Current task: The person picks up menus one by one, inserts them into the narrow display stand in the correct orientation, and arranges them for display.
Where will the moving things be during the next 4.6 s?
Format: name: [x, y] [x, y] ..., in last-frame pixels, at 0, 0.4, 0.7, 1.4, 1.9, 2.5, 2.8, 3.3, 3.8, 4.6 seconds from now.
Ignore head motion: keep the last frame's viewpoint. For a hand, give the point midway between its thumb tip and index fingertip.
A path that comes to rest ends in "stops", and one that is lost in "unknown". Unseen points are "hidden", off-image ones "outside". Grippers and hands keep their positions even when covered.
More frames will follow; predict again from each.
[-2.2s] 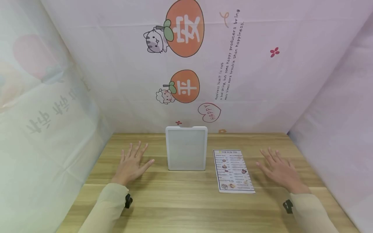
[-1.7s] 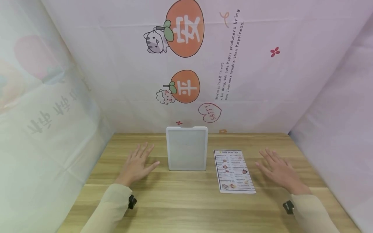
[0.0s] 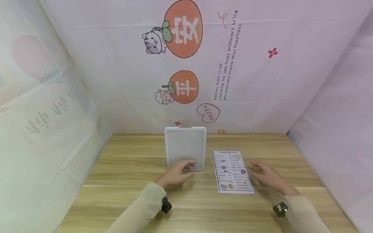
printed dim sum menu sheet: [233, 172] [233, 172] [233, 172] [232, 171] [233, 171] [235, 171] [235, 171] [234, 169] [235, 167] [232, 159]
left hand: [198, 168] [209, 168] [214, 168] [220, 169] [221, 169] [225, 172] [227, 172] [226, 169] [225, 166] [221, 159]
right hand: [253, 168] [253, 169] [251, 169] [250, 170] [249, 171] [249, 171] [249, 171] [250, 169] [251, 169] [248, 163]

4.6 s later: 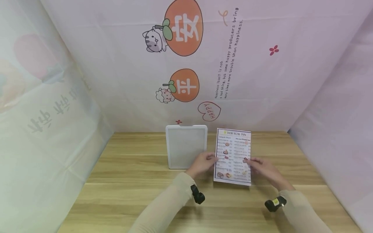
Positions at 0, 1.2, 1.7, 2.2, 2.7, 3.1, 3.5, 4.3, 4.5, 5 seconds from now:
printed dim sum menu sheet: [233, 157] [222, 137] [214, 124] [206, 113] [200, 103] [196, 97] [193, 98] [190, 98] [189, 99] [185, 100]
left hand: [222, 157] [209, 136] [200, 127] [192, 116] [186, 106] [182, 103] [179, 103] [177, 105] [176, 105] [172, 106]
right hand: [249, 161] [240, 141] [233, 130] [226, 117] [220, 107] [217, 103] [213, 103] [211, 104] [210, 104] [206, 105]

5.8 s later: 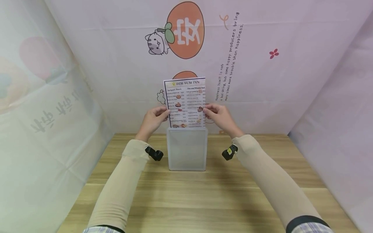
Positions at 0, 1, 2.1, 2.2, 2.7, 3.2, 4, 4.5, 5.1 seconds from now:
printed dim sum menu sheet: [186, 106] [188, 111] [188, 118] [188, 119] [187, 121] [187, 122] stops
left hand: [174, 111] [175, 116] [175, 122] [175, 123] [174, 125] [175, 125] [175, 121] stops
right hand: [206, 110] [208, 116] [207, 124] [207, 124] [206, 126] [207, 127] [207, 125] stops

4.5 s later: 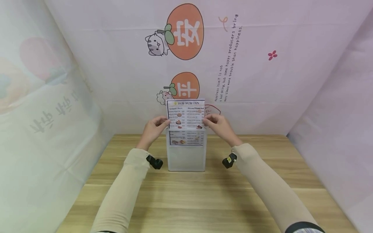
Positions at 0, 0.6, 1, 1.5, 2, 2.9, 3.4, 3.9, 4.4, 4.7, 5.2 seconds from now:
printed dim sum menu sheet: [186, 124] [187, 125] [186, 127] [186, 130] [187, 131] [186, 131] [186, 131] [187, 133] [186, 135] stops
right hand: [206, 120] [207, 122] [206, 124] [206, 127] [206, 127] [206, 124] [206, 121] [206, 123] [206, 127] stops

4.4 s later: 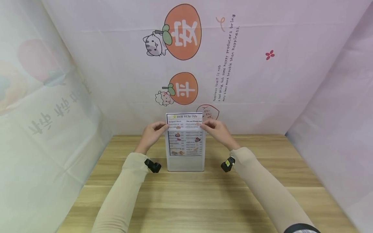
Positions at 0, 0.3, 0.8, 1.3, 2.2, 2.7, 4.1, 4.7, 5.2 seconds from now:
printed dim sum menu sheet: [185, 135] [185, 136] [185, 137] [185, 137] [185, 137] [186, 139] [185, 143] stops
left hand: [172, 126] [172, 127] [172, 124] [173, 122] [173, 122] [173, 124] [174, 125] [176, 118] [176, 117]
right hand: [204, 126] [204, 127] [204, 127] [204, 127] [204, 121] [204, 124] [203, 125] [204, 116] [203, 117]

